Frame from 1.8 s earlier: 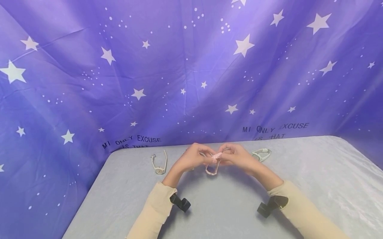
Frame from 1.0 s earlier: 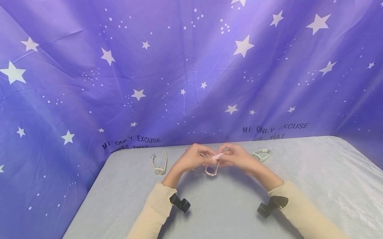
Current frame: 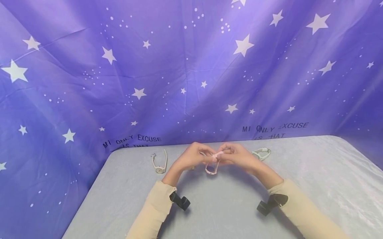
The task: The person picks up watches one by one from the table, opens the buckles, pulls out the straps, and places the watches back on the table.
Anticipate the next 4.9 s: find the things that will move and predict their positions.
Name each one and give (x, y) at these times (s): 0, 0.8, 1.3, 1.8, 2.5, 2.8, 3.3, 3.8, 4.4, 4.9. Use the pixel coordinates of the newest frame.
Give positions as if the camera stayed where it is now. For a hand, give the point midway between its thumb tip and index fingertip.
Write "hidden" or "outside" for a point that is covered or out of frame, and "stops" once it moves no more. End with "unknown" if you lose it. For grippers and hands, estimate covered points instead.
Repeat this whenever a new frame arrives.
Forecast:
right hand: (220, 157) (221, 155) (222, 152) (222, 148) (222, 145) (221, 146) (220, 146) (221, 145) (222, 145) (225, 144)

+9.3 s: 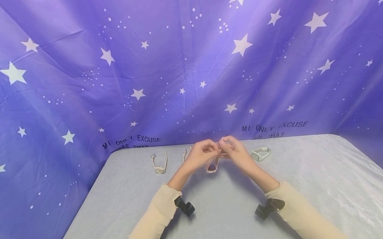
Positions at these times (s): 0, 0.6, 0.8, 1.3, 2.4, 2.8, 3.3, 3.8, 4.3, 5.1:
left hand: (222, 153) (220, 151) (219, 151) (217, 149) (214, 147) stops
right hand: (223, 144) (223, 143) (223, 143) (219, 144) (218, 150) (218, 150) (219, 148) stops

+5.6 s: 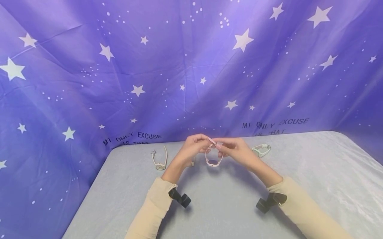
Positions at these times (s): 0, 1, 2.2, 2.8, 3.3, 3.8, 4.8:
left hand: (214, 143) (212, 142) (209, 139) (208, 137) (209, 137) (209, 141) (207, 144)
right hand: (217, 144) (219, 146) (223, 143) (226, 136) (226, 137) (225, 143) (218, 143)

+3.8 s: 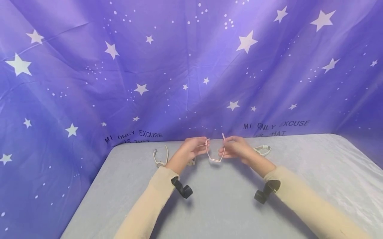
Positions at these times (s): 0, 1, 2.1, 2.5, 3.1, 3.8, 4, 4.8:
left hand: (210, 141) (208, 144) (205, 145) (205, 146) (204, 147) (208, 142) (214, 133) (243, 134)
right hand: (226, 143) (219, 143) (218, 145) (219, 146) (219, 146) (220, 143) (228, 136) (260, 140)

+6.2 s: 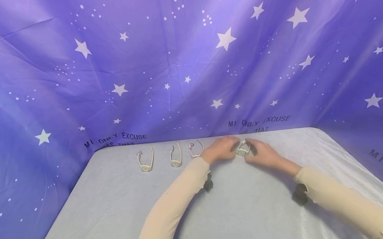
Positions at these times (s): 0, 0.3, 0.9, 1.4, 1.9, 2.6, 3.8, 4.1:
mint green watch: (242, 149) (242, 150) (241, 150) (239, 149) (234, 141) (227, 132) (218, 137) (217, 140)
left hand: (241, 146) (242, 148) (241, 150) (239, 149) (234, 143) (228, 131) (218, 138) (217, 140)
right hand: (249, 148) (249, 149) (248, 149) (246, 148) (241, 140) (235, 129) (222, 135) (222, 140)

